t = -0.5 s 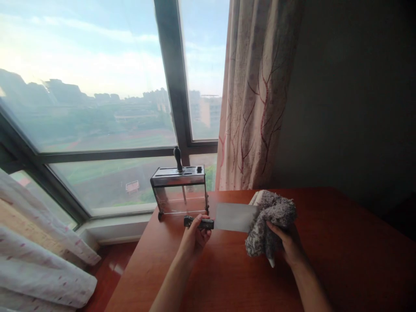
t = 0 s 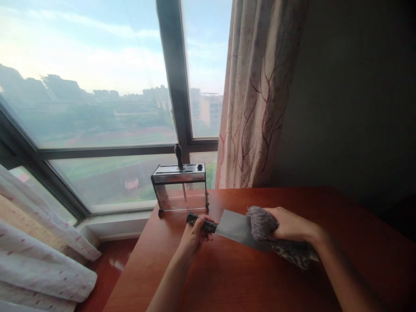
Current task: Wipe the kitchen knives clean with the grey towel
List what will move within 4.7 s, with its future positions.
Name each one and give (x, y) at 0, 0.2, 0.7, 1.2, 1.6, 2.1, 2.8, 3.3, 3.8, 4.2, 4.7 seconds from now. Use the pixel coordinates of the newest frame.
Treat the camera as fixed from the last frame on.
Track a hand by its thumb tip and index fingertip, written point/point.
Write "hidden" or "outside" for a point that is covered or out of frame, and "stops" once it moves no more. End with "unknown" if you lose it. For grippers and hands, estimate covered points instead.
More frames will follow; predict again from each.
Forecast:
steel cleaver with black handle: (230, 227) (230, 227) (226, 231) (224, 230) (226, 222) (220, 226) (225, 224) (222, 230) (224, 223) (222, 227) (226, 232)
grey fluffy towel: (269, 230) (257, 228) (245, 225) (237, 220) (249, 221) (236, 219) (248, 225) (233, 220) (244, 220) (236, 218) (228, 221)
right hand: (269, 236)/(256, 222) (259, 235)/(248, 226) (247, 231)/(239, 220) (236, 230)/(234, 213) (248, 231)/(243, 214) (235, 228)/(236, 212) (250, 233)/(246, 218) (233, 231)/(233, 213) (244, 232)/(241, 213) (235, 230)/(235, 211) (229, 230)/(228, 214)

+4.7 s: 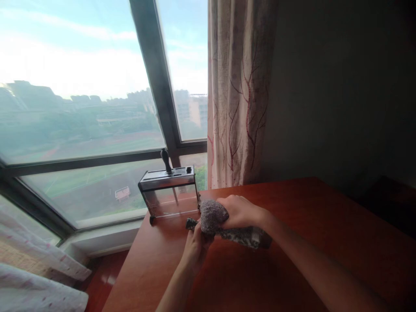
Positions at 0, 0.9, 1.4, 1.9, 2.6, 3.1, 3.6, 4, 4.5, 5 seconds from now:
steel cleaver with black handle: (218, 231) (216, 231) (214, 219) (213, 230) (218, 220) (212, 230) (218, 229) (218, 220) (213, 226) (214, 219)
grey fluffy towel: (219, 220) (213, 219) (229, 207) (226, 221) (239, 220) (220, 218) (217, 215) (242, 211) (228, 219) (242, 222)
left hand: (204, 221)/(206, 226) (202, 219)/(204, 222) (195, 217)/(200, 220) (198, 217)/(202, 222) (195, 217)/(199, 220) (199, 218)/(203, 223) (201, 220)/(204, 227) (193, 217)/(198, 219) (194, 217)/(198, 220) (189, 215)/(193, 219)
right hand: (220, 229)/(219, 214) (214, 226)/(218, 211) (225, 211)/(221, 196) (226, 227)/(227, 214) (240, 227)/(237, 213) (221, 227)/(221, 212) (215, 221)/(214, 202) (237, 217)/(234, 201) (230, 226)/(229, 214) (248, 228)/(238, 216)

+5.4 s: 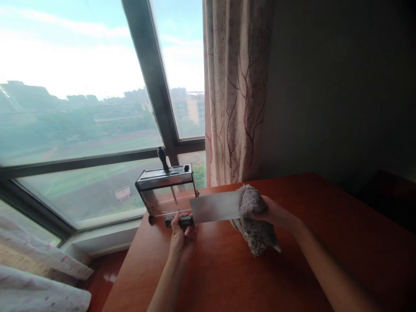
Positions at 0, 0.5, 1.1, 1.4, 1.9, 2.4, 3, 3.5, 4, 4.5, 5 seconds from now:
steel cleaver with black handle: (208, 209) (209, 209) (210, 202) (225, 199) (227, 206) (234, 199) (236, 205) (238, 203) (239, 196) (242, 208) (244, 197)
grey fluffy towel: (253, 217) (247, 217) (232, 223) (241, 209) (254, 208) (233, 218) (255, 207) (261, 211) (235, 219) (264, 208) (231, 223)
left hand: (180, 213)/(185, 215) (182, 213)/(186, 215) (183, 214)/(188, 215) (204, 219)/(210, 215) (208, 220)/(214, 215) (213, 225)/(209, 213) (211, 224)/(217, 223) (213, 224)/(222, 221) (217, 226)/(221, 223) (220, 226)/(226, 226) (223, 231)/(217, 213)
right hand: (250, 218)/(244, 205) (241, 212)/(239, 204) (243, 214)/(237, 209) (254, 200)/(244, 196) (268, 203)/(256, 195) (241, 208)/(233, 206) (267, 200)/(259, 196) (274, 202)/(264, 196) (240, 210)/(238, 206) (273, 202)/(264, 197) (237, 214)/(230, 210)

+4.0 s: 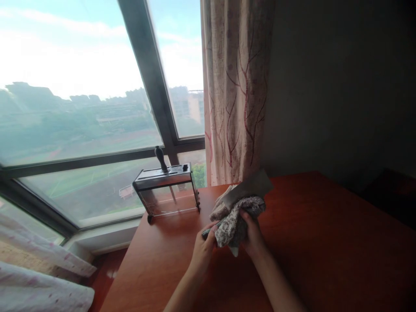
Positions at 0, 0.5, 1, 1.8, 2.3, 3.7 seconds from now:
steel cleaver with black handle: (239, 196) (242, 208) (243, 197) (230, 197) (234, 203) (199, 209)
grey fluffy towel: (234, 219) (264, 208) (230, 224) (220, 223) (219, 220) (176, 217)
left hand: (216, 226)/(220, 224) (219, 227)/(225, 226) (222, 232)/(217, 213) (203, 220)/(200, 205) (194, 218)/(195, 202) (161, 216)/(176, 201)
right hand: (240, 210)/(238, 206) (274, 202)/(264, 197) (237, 214)/(229, 210) (239, 218)/(240, 207) (239, 214)/(241, 205) (218, 225)/(213, 226)

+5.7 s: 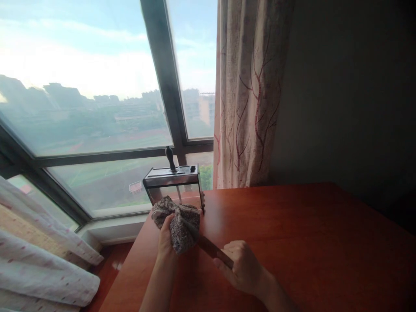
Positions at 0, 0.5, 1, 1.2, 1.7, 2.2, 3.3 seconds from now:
steel cleaver with black handle: (203, 244) (200, 225) (207, 225) (210, 224) (223, 221) (220, 217) (211, 223)
grey fluffy towel: hidden (166, 222) (173, 220) (176, 220) hidden hidden hidden
right hand: (217, 261)/(222, 271) (228, 235)/(228, 245) (232, 238)/(235, 247) (236, 234)/(237, 243) (255, 223)/(255, 231) (248, 219)/(250, 231) (232, 236)/(234, 241)

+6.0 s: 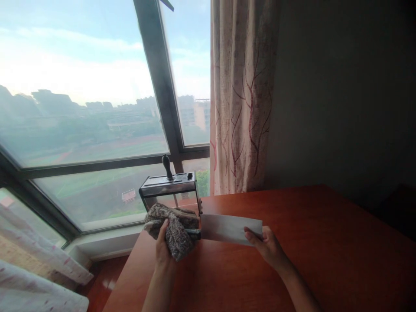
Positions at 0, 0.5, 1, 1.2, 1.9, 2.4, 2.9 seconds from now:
steel cleaver with black handle: (216, 228) (214, 233) (211, 232) (209, 233) (215, 232) (215, 235) hidden
grey fluffy towel: (173, 228) (185, 231) (180, 231) (178, 230) (187, 225) (187, 228) (152, 231)
left hand: (170, 222)/(172, 215) (187, 224)/(190, 219) unknown
right hand: (246, 234)/(247, 242) (236, 244)/(239, 250) (233, 245)/(238, 254) (234, 245)/(236, 253) (242, 234)/(239, 238) (241, 235)/(238, 240) unknown

